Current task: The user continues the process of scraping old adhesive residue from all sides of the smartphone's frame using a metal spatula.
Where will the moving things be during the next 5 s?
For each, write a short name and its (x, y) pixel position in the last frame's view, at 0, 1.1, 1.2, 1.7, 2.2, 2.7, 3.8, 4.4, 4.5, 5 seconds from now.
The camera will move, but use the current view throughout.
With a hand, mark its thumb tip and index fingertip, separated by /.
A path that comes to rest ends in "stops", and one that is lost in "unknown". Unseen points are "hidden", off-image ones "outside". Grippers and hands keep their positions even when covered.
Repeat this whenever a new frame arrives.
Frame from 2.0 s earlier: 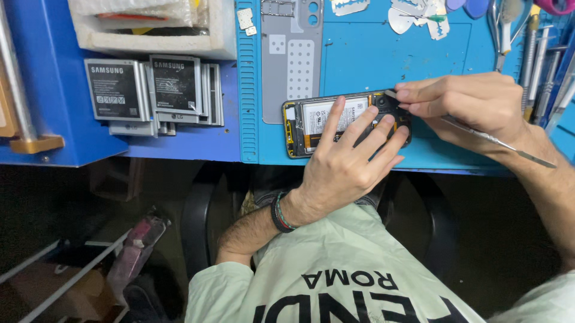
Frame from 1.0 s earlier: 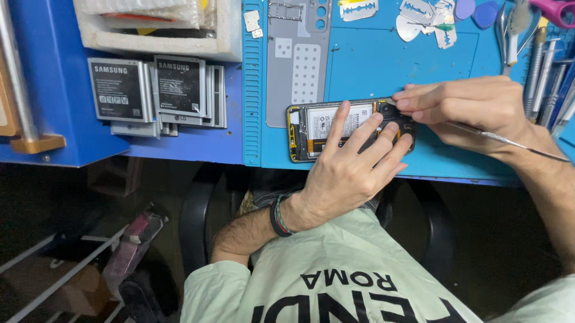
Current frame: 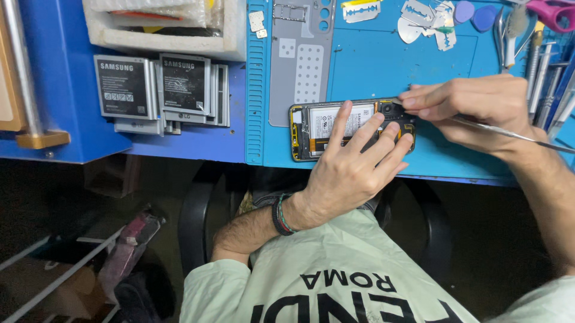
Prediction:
thin metal spatula: (492, 129) (495, 128) (475, 128) (492, 125) (497, 125) (473, 126) (484, 123) (488, 122) stops

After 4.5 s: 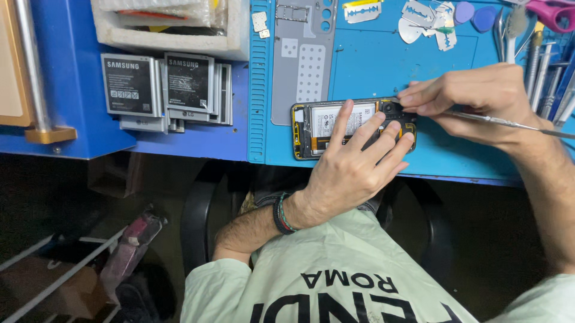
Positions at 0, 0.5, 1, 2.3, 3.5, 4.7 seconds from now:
thin metal spatula: (490, 119) (489, 118) (487, 120) (485, 118) (470, 120) (475, 121)
left hand: (406, 157)/(408, 135) (406, 159)/(408, 137) (406, 159)/(407, 137) (407, 161)/(407, 136) (407, 169)/(407, 136) (406, 170)/(407, 136)
right hand: (419, 110)/(426, 117) (421, 112)/(423, 116) (418, 114)/(421, 116) (419, 114)/(422, 114) (403, 114)/(409, 116) (408, 113)/(417, 116)

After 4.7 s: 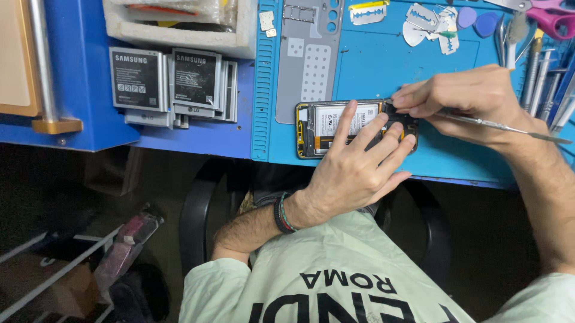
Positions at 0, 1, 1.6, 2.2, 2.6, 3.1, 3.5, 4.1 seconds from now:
thin metal spatula: (478, 122) (555, 104) (429, 85) (408, 114) (506, 84) (525, 74) (566, 81) (533, 152)
left hand: (408, 170)/(410, 137) (410, 166)/(412, 138) (408, 166)/(411, 137) (406, 167)/(412, 138) (408, 167)/(412, 140) (408, 164)/(413, 139) (409, 165)/(414, 139) (389, 157)/(393, 99)
right hand: (411, 113)/(420, 117) (489, 73)/(505, 85) (379, 104)/(379, 96) (402, 95)/(398, 94) (442, 72)/(477, 102) (466, 74)/(453, 92) (495, 72)/(480, 81) (484, 142)/(493, 135)

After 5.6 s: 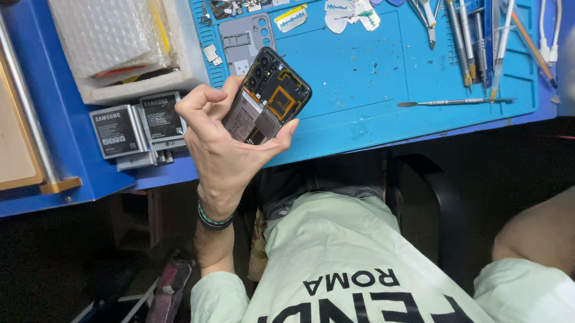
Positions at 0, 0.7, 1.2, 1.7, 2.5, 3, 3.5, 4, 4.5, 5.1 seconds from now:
opened black smartphone: (265, 101) (279, 103) (276, 88) (284, 92) (286, 95) (288, 93) (287, 92) (292, 89) (299, 88) (306, 90)
crumpled grey cloth: hidden (480, 111) (482, 72) (371, 66) (337, 55) (362, 63) (428, 40) (495, 180) (431, 94) (428, 36)
left hand: (297, 121)/(220, 99) (308, 121)/(242, 95) (304, 100)/(237, 78) (312, 107)/(245, 81) (313, 110)/(245, 83) (316, 108)/(250, 82) (315, 108)/(249, 80) (320, 106)/(254, 77) (327, 107)/(261, 74) (333, 109)/(269, 76)

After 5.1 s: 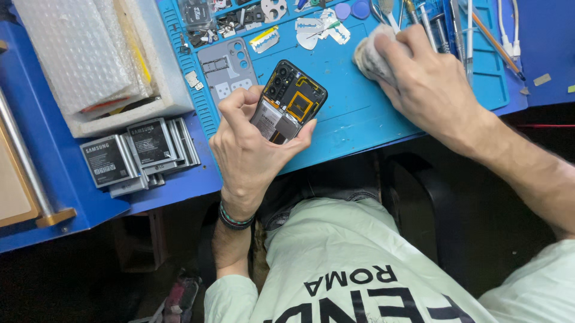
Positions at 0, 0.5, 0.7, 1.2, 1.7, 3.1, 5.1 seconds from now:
opened black smartphone: (287, 106) (284, 110) (276, 108) (268, 111) (245, 114) (222, 120) (324, 120)
crumpled grey cloth: (377, 56) (373, 47) (485, 240) (478, 202) (473, 218) (411, 167) hidden
left hand: (314, 121)/(249, 97) (312, 125)/(247, 101) (306, 122)/(236, 101) (297, 124)/(228, 107) (278, 125)/(200, 114) (256, 132)/(171, 131) (357, 145)/(351, 111)
right hand: (383, 83)/(385, 52) (380, 65)/(381, 27) (449, 210)/(436, 208) (438, 182)/(409, 174) (435, 187)/(433, 183) (400, 162)/(364, 153) outside/(510, 28)

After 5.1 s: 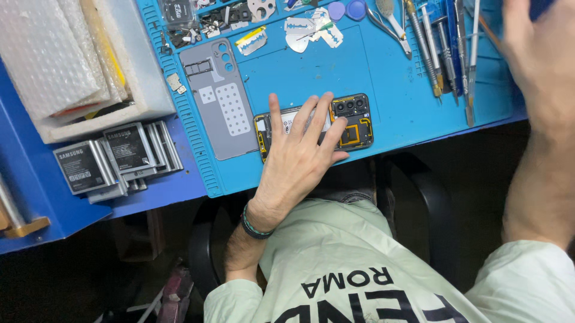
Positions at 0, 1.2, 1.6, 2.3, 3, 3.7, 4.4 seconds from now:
opened black smartphone: (314, 128) (313, 128) (313, 128) (313, 128) (314, 129) (329, 129) (302, 121)
thin metal spatula: (467, 72) (467, 72) (467, 72) (448, 58) (397, 77) (414, 85) (407, 92)
white-handled small brush: (473, 49) (489, 48) (478, 41) (457, 28) stops
left hand: (347, 155)/(340, 121) (338, 137)/(347, 134) (338, 138)/(347, 134) (340, 139)/(345, 135) (369, 150)/(354, 106) (377, 150)/(385, 156) (365, 150)/(360, 122)
right hand: outside/(519, 33) (480, 46)/(489, 41) (460, 2)/(496, 29) (464, 69)/(474, 78) (426, 82)/(437, 74) (424, 79)/(438, 69) (409, 80)/(432, 71)

